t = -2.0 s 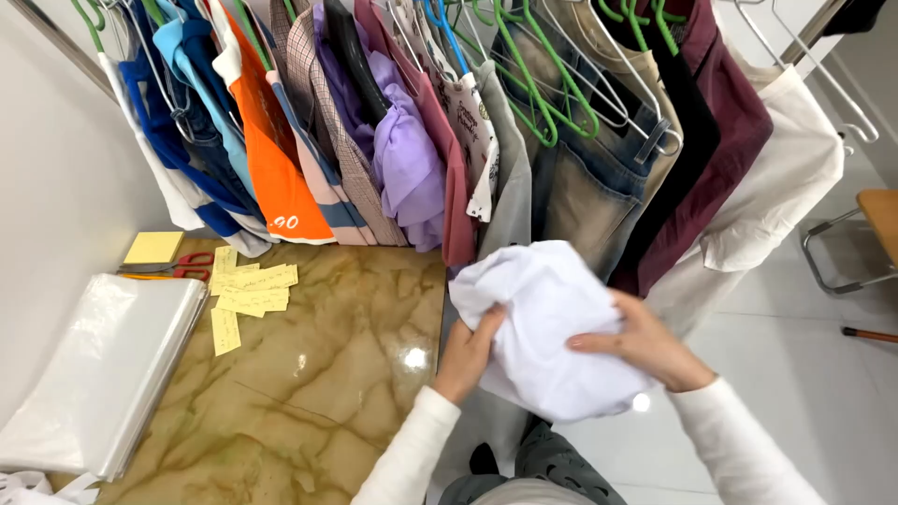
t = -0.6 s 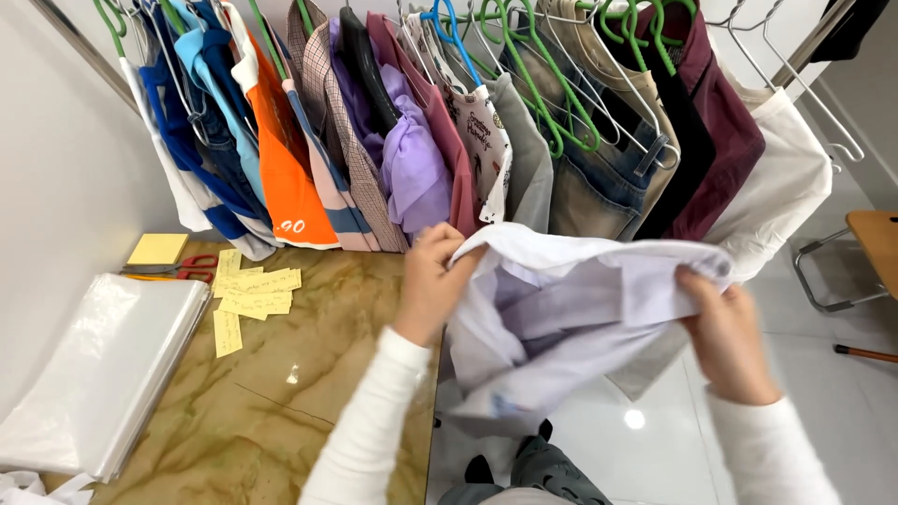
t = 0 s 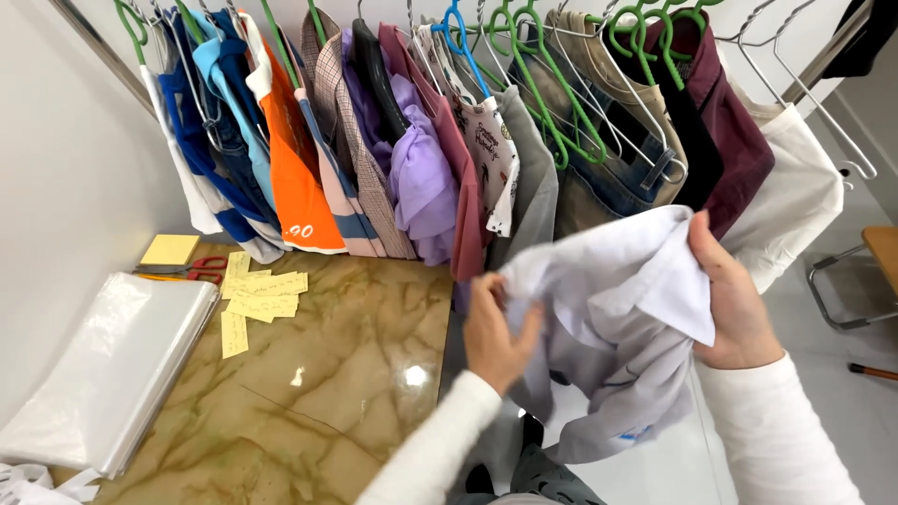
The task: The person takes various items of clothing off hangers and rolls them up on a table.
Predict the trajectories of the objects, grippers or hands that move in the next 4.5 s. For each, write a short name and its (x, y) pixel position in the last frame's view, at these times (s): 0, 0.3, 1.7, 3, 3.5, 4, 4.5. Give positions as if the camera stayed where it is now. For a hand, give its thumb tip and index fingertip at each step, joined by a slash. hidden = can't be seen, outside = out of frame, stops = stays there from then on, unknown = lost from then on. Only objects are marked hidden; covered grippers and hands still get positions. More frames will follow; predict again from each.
pale lavender collared shirt: (610, 316) (622, 317) (532, 208) (586, 296) (533, 296) (552, 296) (616, 290)
silver wire hanger: (589, 101) (589, 101) (611, 116) (690, 344) (702, 223) (634, 255) (646, 238)
left hand: (539, 302)/(500, 275) (550, 272)/(510, 237) (493, 193)/(519, 160) (576, 253)/(547, 233) (546, 231)/(496, 227) (487, 256)/(449, 257) (513, 243)/(481, 250)
right hand: (698, 223)/(657, 224) (684, 239)/(658, 237) (630, 155)/(623, 124) (723, 340)/(685, 301) (601, 324)/(612, 333) (763, 240)/(748, 254) (840, 262)/(875, 221)

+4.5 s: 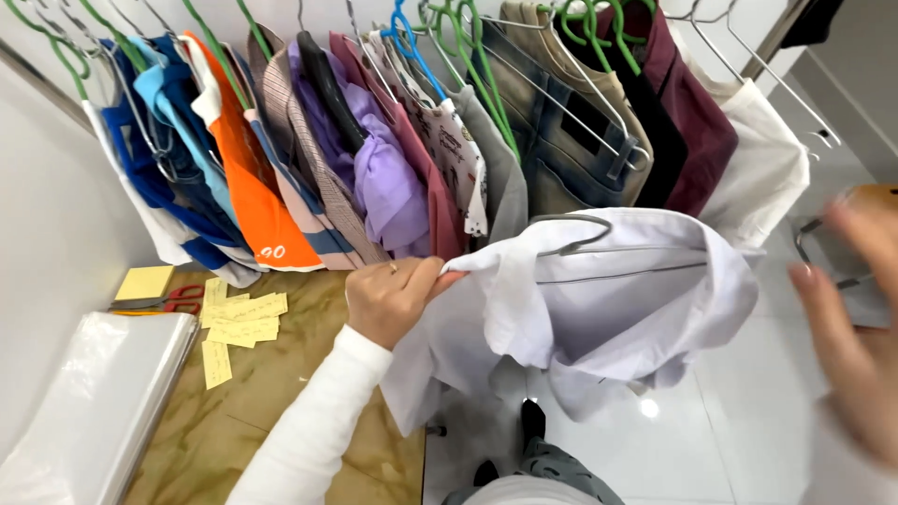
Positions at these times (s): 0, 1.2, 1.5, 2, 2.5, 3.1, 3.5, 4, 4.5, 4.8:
pale lavender collared shirt: (575, 309) (615, 336) (610, 313) (590, 217) (520, 170) (537, 166) (547, 192) (546, 159) stops
silver wire hanger: (596, 255) (648, 250) (621, 170) (552, 9) outside (513, 6) stops
left hand: (463, 266)/(430, 276) (570, 246)/(552, 224) (564, 183)/(530, 174) (534, 154)/(489, 145) (555, 176)/(521, 152) (567, 237)/(535, 194) (513, 302)/(487, 265) outside outside outside
right hand: (801, 264)/(832, 218) (691, 294)/(677, 297) (655, 223)/(636, 219) (582, 81)/(579, 65) (530, 55)/(538, 42) (551, 197)/(552, 201) (549, 292)/(561, 294) (410, 415)/(398, 420) outside outside

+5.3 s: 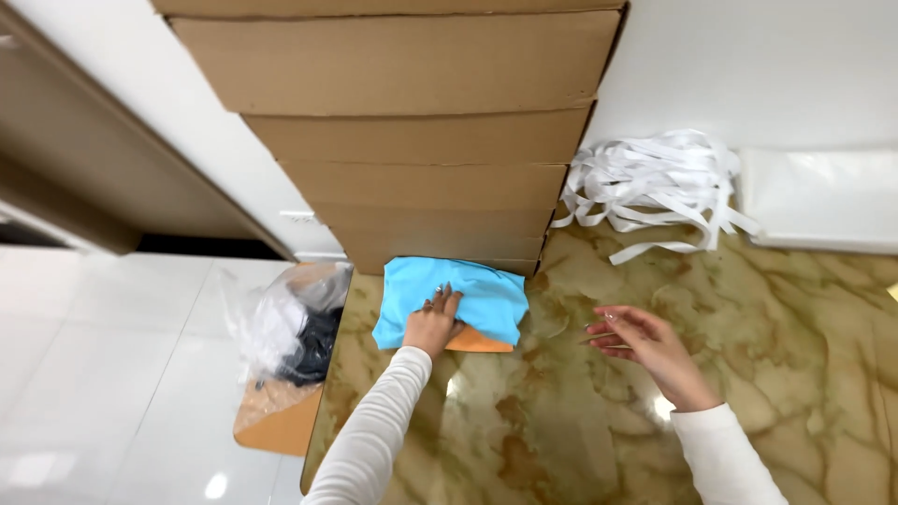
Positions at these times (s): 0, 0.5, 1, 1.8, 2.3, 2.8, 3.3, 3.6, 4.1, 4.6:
light blue polo shirt: (452, 299) (695, 443) outside outside outside outside outside hidden outside outside
left hand: (461, 323)/(455, 290) (614, 353)/(632, 349) outside outside outside outside outside unknown
right hand: (614, 318)/(596, 314) (801, 487)/(794, 439) outside outside outside outside unknown

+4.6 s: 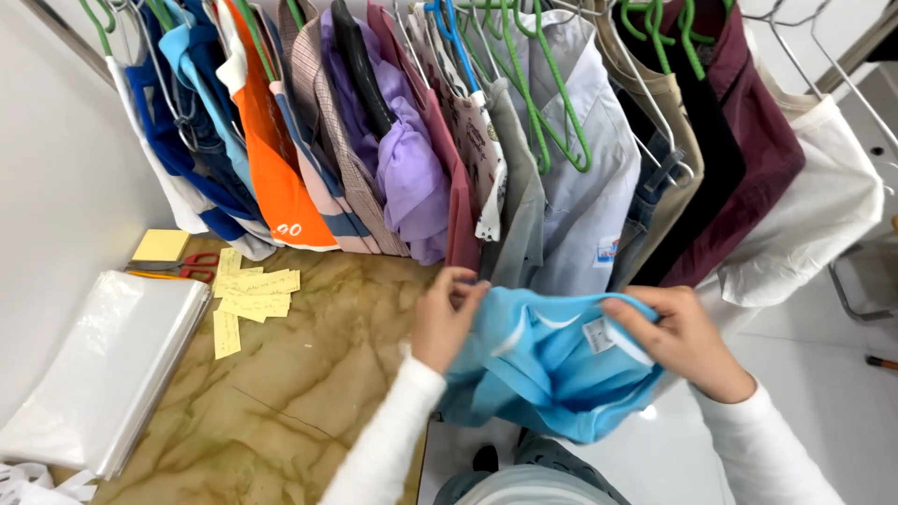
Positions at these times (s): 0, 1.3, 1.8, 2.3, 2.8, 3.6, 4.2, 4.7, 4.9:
light blue polo shirt: (554, 358) (532, 257) (541, 297) (562, 290) (605, 368) (625, 335) (720, 347) (683, 279) (674, 222)
green plastic hanger: (561, 95) (586, 109) (717, 372) (681, 378) (775, 400) (671, 264) (791, 291) (681, 183) (648, 115)
left hand: (492, 293)/(481, 288) (493, 229)/(507, 212) (507, 257)/(514, 234) (604, 332)/(627, 294) (583, 301)/(554, 280) (500, 262)/(530, 239) (592, 261)/(572, 244) (598, 201)/(572, 181) (575, 176)/(546, 169)
right hand: (614, 306)/(613, 321) (590, 140)/(582, 124) (785, 467)/(756, 402) (661, 431)/(657, 374) outside/(814, 389) (754, 381)/(744, 369) (839, 367)/(846, 358) (726, 289)/(712, 267) (702, 210)/(690, 199)

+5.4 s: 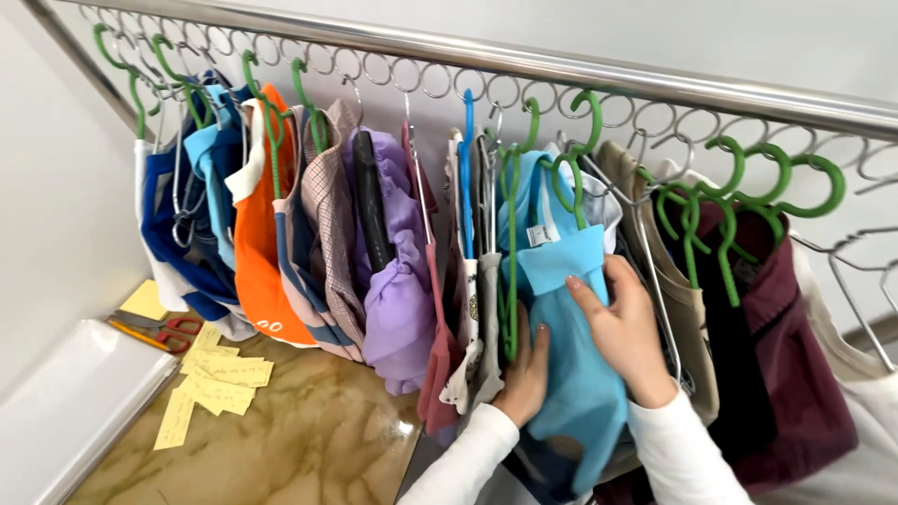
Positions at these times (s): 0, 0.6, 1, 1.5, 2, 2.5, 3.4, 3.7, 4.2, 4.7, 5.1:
light blue polo shirt: (572, 330) (549, 265) (565, 305) (507, 310) stops
green plastic hanger: (570, 180) (429, 206) stops
left hand: (540, 327)/(519, 302) (556, 387)/(535, 351) (511, 448)/(512, 407) outside outside outside outside outside outside outside outside
right hand: (566, 282)/(571, 267) (540, 357)/(545, 361) (516, 465)/(513, 436) outside outside outside outside outside outside outside outside

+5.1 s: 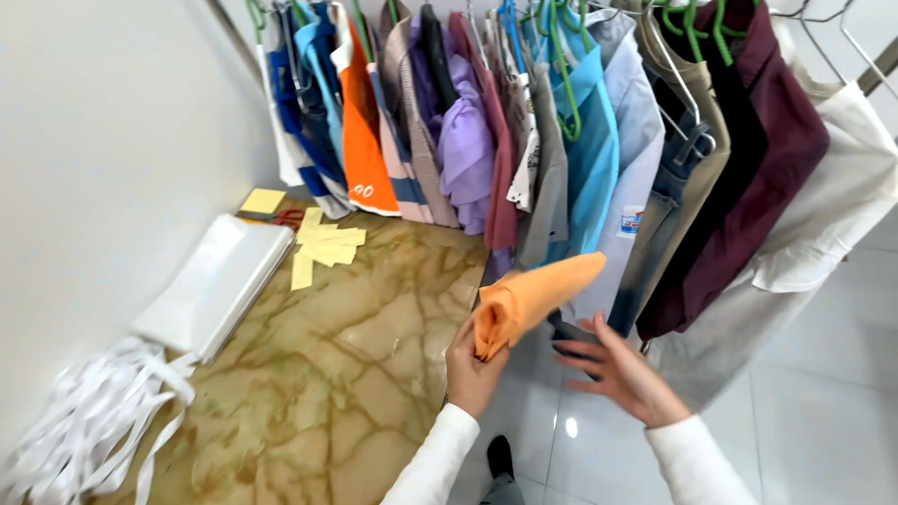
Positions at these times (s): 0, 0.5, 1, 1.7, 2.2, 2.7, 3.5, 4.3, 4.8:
light orange T-shirt: (530, 302) (533, 251) (506, 246) (510, 245) (464, 237) (545, 239) (505, 254) (504, 243) (508, 214)
left hand: (506, 347)/(493, 321) (516, 323)/(485, 270) (498, 254)/(496, 245) (501, 260)/(487, 245) (500, 234)/(501, 243) (526, 239)/(519, 194) (528, 215)/(529, 207) (437, 223)/(444, 213) (451, 186)/(457, 173)
right hand: (599, 314)/(576, 325) (561, 261)/(559, 258) (537, 245)/(543, 226) (558, 240)/(540, 244) (490, 312)/(502, 234) (612, 238)/(595, 236) (536, 238)/(546, 227) (583, 243)/(582, 239) (605, 97)/(602, 99)

